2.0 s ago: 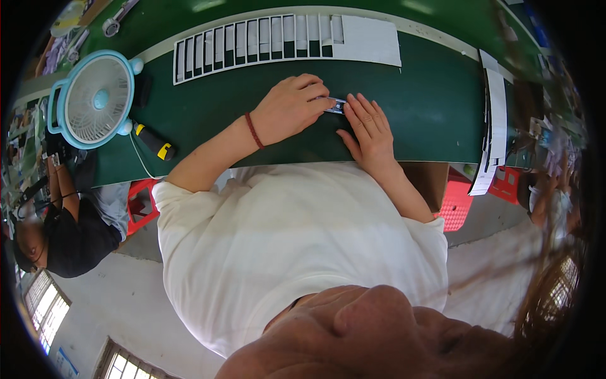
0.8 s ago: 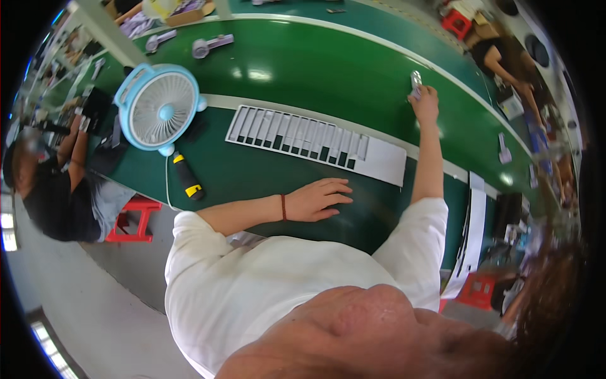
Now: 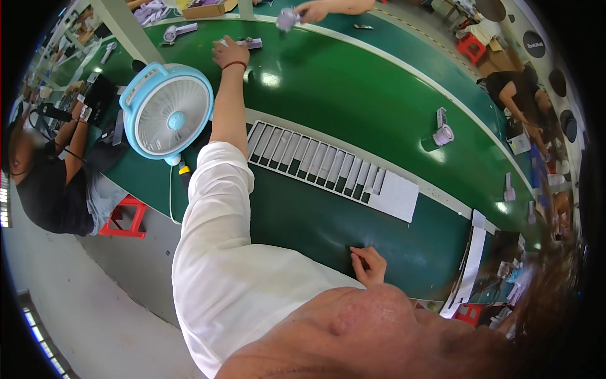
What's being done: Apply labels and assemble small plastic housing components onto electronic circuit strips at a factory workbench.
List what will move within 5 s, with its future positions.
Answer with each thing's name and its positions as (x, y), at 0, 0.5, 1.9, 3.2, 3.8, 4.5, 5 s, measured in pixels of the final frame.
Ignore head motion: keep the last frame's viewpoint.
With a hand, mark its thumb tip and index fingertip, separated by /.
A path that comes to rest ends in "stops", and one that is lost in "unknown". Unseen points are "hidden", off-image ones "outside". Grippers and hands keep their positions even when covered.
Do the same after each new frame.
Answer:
lilac handheld fan housing: (288, 19) (288, 19) (353, 237) (352, 231) (351, 233) (351, 233) (362, 237)
small black adhesive pad: hidden hidden hidden hidden (365, 189) (390, 191) (390, 233)
left hand: (246, 43)/(227, 36) (241, 43)/(228, 38) (331, 247)/(354, 240) (341, 239)/(348, 235) (355, 212)/(360, 201) (353, 216)/(362, 205) (350, 255)/(365, 248)
right hand: (353, 256)/(352, 250) (353, 257)/(351, 251) (363, 208)/(367, 192) (369, 245)/(367, 233) (376, 196)/(375, 192) (391, 195)/(392, 193) (388, 240)/(392, 238)

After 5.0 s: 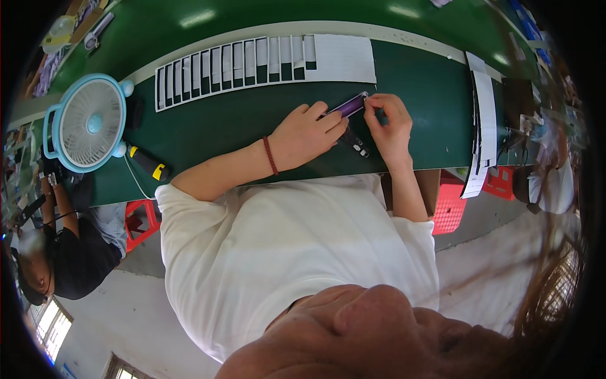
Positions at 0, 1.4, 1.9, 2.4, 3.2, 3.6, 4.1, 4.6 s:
small black adhesive pad: (365, 98) (378, 107) hidden hidden hidden hidden hidden hidden
left hand: (329, 139)/(342, 125) (350, 157)/(360, 137) (328, 138)/(347, 123) (330, 134)/(347, 122) (329, 130)/(334, 113) (328, 130)/(335, 114) (325, 118)/(333, 104) (322, 114)/(325, 109)
right hand: (368, 106)/(371, 103) (381, 113)/(385, 109) (367, 110)/(367, 106) (376, 114)/(373, 110) (387, 148)/(387, 128) (361, 115)/(351, 106) (360, 128)/(360, 107) (366, 118)/(367, 102)

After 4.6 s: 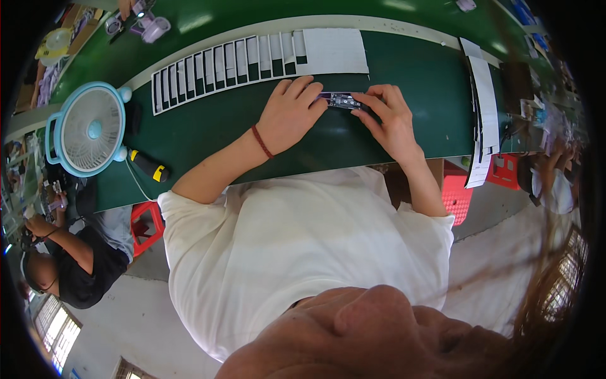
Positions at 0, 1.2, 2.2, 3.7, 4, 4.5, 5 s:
lilac handheld fan housing: (329, 99) (332, 102) (336, 101) (366, 99) outside outside outside
left hand: (316, 109)/(318, 104) (316, 111)/(319, 97) (318, 110)/(318, 98) (352, 140)/(362, 93) (265, 33)/(256, 7) (277, 116)/(279, 81) (297, 106)/(301, 74)
right hand: (359, 110)/(360, 94) (356, 113)/(355, 96) (351, 110)/(348, 94) (353, 131)/(359, 102) (395, 24)/(404, 5) outside (459, 97)/(480, 90)

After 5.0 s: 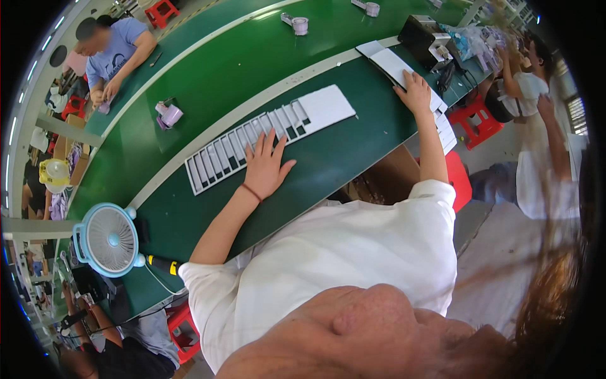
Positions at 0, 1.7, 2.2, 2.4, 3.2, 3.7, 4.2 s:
lilac handheld fan housing: (169, 114) (169, 114) (169, 114) (169, 114) (169, 114) (169, 114) (193, 95)
left hand: (291, 164)/(281, 139) (277, 227)/(282, 200) (269, 241)/(278, 214) (271, 239)/(283, 219) (261, 212)/(259, 192) (243, 182)/(240, 167) (208, 105)/(207, 86)
right hand: (395, 88)/(403, 70) (373, 246)/(372, 247) (348, 219)/(349, 220) (342, 218)/(344, 219) (358, 222)/(359, 222) (368, 225)/(368, 226) (293, 173)/(284, 173)

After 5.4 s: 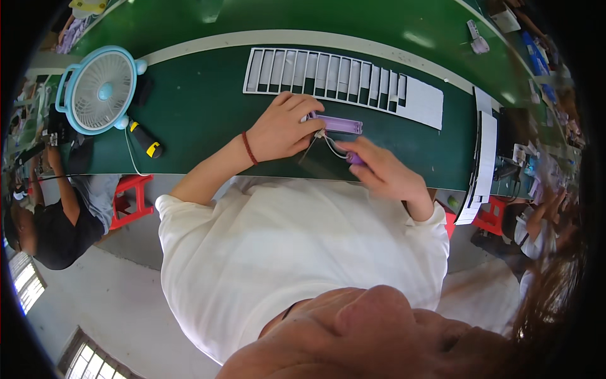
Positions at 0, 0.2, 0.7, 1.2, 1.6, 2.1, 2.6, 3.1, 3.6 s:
white sheet of adhesive pads: (347, 81) (347, 81) (347, 81) (347, 81) (347, 81) (312, 79) (293, 75) stops
small black adhesive pad: hidden hidden hidden hidden (400, 103) (347, 89) (335, 87) (358, 108) (353, 112)
left hand: (309, 137)/(325, 122) (316, 137)/(324, 129) (315, 138)/(327, 131) (313, 132)/(330, 124) (357, 119)/(362, 104) (323, 105)/(319, 99) (337, 121)/(337, 111) (319, 144)/(333, 116) (324, 151)/(334, 135)
right hand: (349, 171)/(344, 153) (352, 140)/(344, 116) (347, 138)/(345, 127) (355, 129)/(351, 120) (406, 106)/(405, 104) (362, 97)/(362, 95) (344, 100)/(344, 93) (361, 109)/(361, 106) (354, 119)/(357, 115)

